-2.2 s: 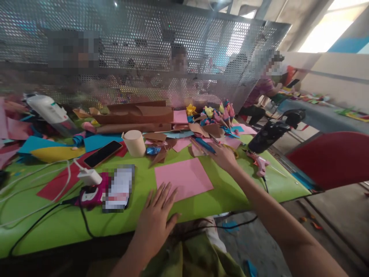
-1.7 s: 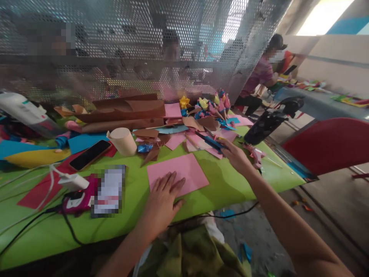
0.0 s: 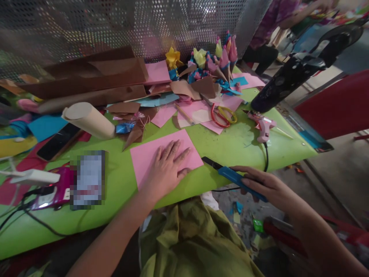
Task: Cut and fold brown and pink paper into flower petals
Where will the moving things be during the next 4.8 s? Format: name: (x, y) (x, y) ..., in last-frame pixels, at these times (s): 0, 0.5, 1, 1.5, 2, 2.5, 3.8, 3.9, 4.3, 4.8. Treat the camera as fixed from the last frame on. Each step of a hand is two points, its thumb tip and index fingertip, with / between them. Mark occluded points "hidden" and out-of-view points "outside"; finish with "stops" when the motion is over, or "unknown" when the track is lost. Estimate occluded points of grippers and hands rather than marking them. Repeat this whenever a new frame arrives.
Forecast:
blue utility knife: (235, 178) (235, 179) (234, 175) (232, 176) (226, 181) (215, 185) (198, 193) (198, 193) (200, 194) (187, 205)
left hand: (189, 168)/(190, 148) (188, 169)/(193, 150) (188, 170)/(196, 154) (188, 171)/(195, 155) (189, 171)/(196, 155) (190, 170)/(196, 154) (181, 169)/(185, 152) (179, 169)/(183, 152) (168, 175)/(172, 157) (169, 174)/(173, 157)
right hand: (241, 179)/(229, 169) (240, 179)/(228, 172) (237, 185)/(229, 169) (235, 184)/(226, 170) (230, 187)/(220, 174) (219, 192)/(210, 178) (201, 201)/(193, 185) (201, 200)/(193, 184) (204, 203)/(194, 186) (192, 213)/(183, 197)

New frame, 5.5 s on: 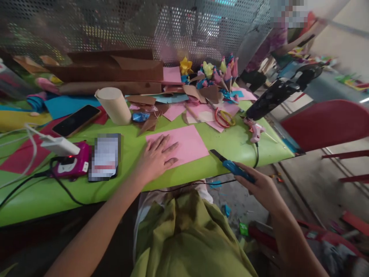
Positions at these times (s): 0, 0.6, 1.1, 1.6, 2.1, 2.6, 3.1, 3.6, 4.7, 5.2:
blue utility knife: (234, 168) (230, 170) (198, 180) (194, 183) (191, 183) (188, 184) (201, 165) (208, 105) (203, 110) (204, 111)
pink paper sheets: (177, 148) (177, 148) (177, 148) (177, 148) (177, 148) (177, 148) (177, 148) (176, 149) (178, 94) (178, 84)
right hand: (236, 176)/(233, 165) (230, 177)/(227, 165) (201, 188)/(193, 172) (197, 190)/(188, 175) (193, 191)/(184, 176) (190, 191)/(181, 177) (205, 174)/(198, 159) (210, 112)/(210, 102) (204, 115)/(205, 105) (205, 115)/(205, 105)

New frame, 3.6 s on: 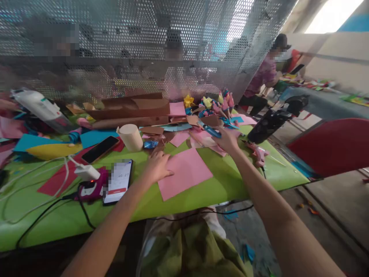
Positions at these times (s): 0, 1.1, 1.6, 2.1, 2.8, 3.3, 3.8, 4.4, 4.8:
blue utility knife: (211, 132) (207, 136) (208, 136) (208, 136) hidden hidden (214, 141) stops
pink paper sheets: (183, 173) (184, 125) (183, 118) (185, 119) (192, 129) (191, 134) stops
left hand: (172, 172)/(171, 157) (174, 125)/(172, 128) (171, 118)/(170, 115) (170, 121)/(173, 120) (174, 124)/(177, 128) (171, 124)/(174, 129) (174, 125)/(177, 129) (178, 129)/(179, 132) (181, 135)/(178, 132)
right hand: (214, 137)/(213, 129) (208, 141)/(209, 132) (209, 140)/(208, 132) (208, 140)/(207, 131) (205, 139)/(202, 140) (203, 143)/(201, 142) (195, 157)/(192, 149) (198, 154)/(194, 153) (200, 154)/(197, 156)

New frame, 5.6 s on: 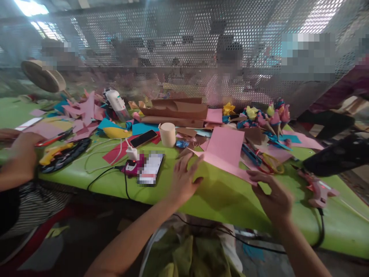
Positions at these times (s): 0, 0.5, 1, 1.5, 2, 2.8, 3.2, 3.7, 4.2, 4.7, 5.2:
single pink paper sheet: (224, 165) (206, 198) (203, 192) (200, 183) (201, 181) (201, 180) stops
left hand: (199, 175)/(201, 155) (189, 207)/(205, 202) (199, 216)/(210, 208) (195, 192)/(196, 199) (194, 183)/(194, 187) (195, 179)/(193, 184) (195, 178)/(193, 184) (195, 179)/(191, 183) stops
right hand: (252, 182)/(250, 181) (236, 196)/(228, 192) (237, 200)/(228, 196) (236, 195)/(233, 198) (231, 194)/(232, 201) (231, 189)/(234, 199) (232, 187)/(233, 198) (239, 208)/(231, 196) (237, 212)/(229, 195) (236, 211)/(229, 193) (232, 209)/(227, 189)

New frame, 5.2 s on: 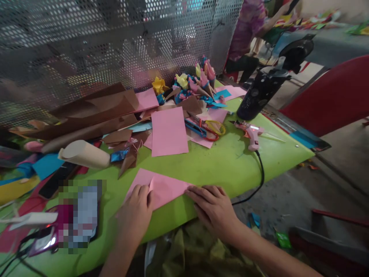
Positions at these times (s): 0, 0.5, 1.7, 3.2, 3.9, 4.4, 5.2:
single pink paper sheet: (156, 189) (157, 189) (154, 193) (154, 194) (154, 195) (154, 201) (164, 202)
left hand: (148, 192)/(149, 198) (148, 193)/(148, 187) (172, 212)/(167, 187) (180, 218)/(179, 197) (179, 224)/(179, 197) (150, 245)/(150, 217) (153, 245)/(149, 220)
right hand: (196, 204)/(183, 189) (196, 204)/(183, 190) (197, 204)/(187, 195) (185, 220)/(172, 203) (196, 210)/(186, 193) (197, 211)/(183, 198) (199, 220)/(186, 224)

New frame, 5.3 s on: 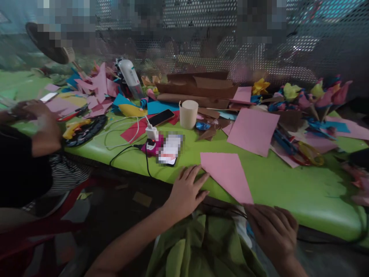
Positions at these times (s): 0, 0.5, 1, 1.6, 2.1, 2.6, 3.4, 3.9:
single pink paper sheet: (228, 174) (233, 183) (227, 178) (233, 178) (231, 181) (230, 176) (231, 168) (229, 167)
left hand: (207, 191)/(210, 174) (211, 189)/(219, 172) (220, 154)/(231, 156) (213, 199)/(225, 181) (210, 192)/(222, 182) (213, 184)/(222, 182) (215, 173)/(214, 176) (227, 188)/(244, 182)
right hand: (250, 210)/(243, 202) (221, 231)/(214, 210) (250, 192)/(240, 179) (252, 212)/(250, 184) (256, 207)/(251, 185) (264, 191)/(251, 186) (255, 177)/(255, 182) (255, 178)/(255, 181)

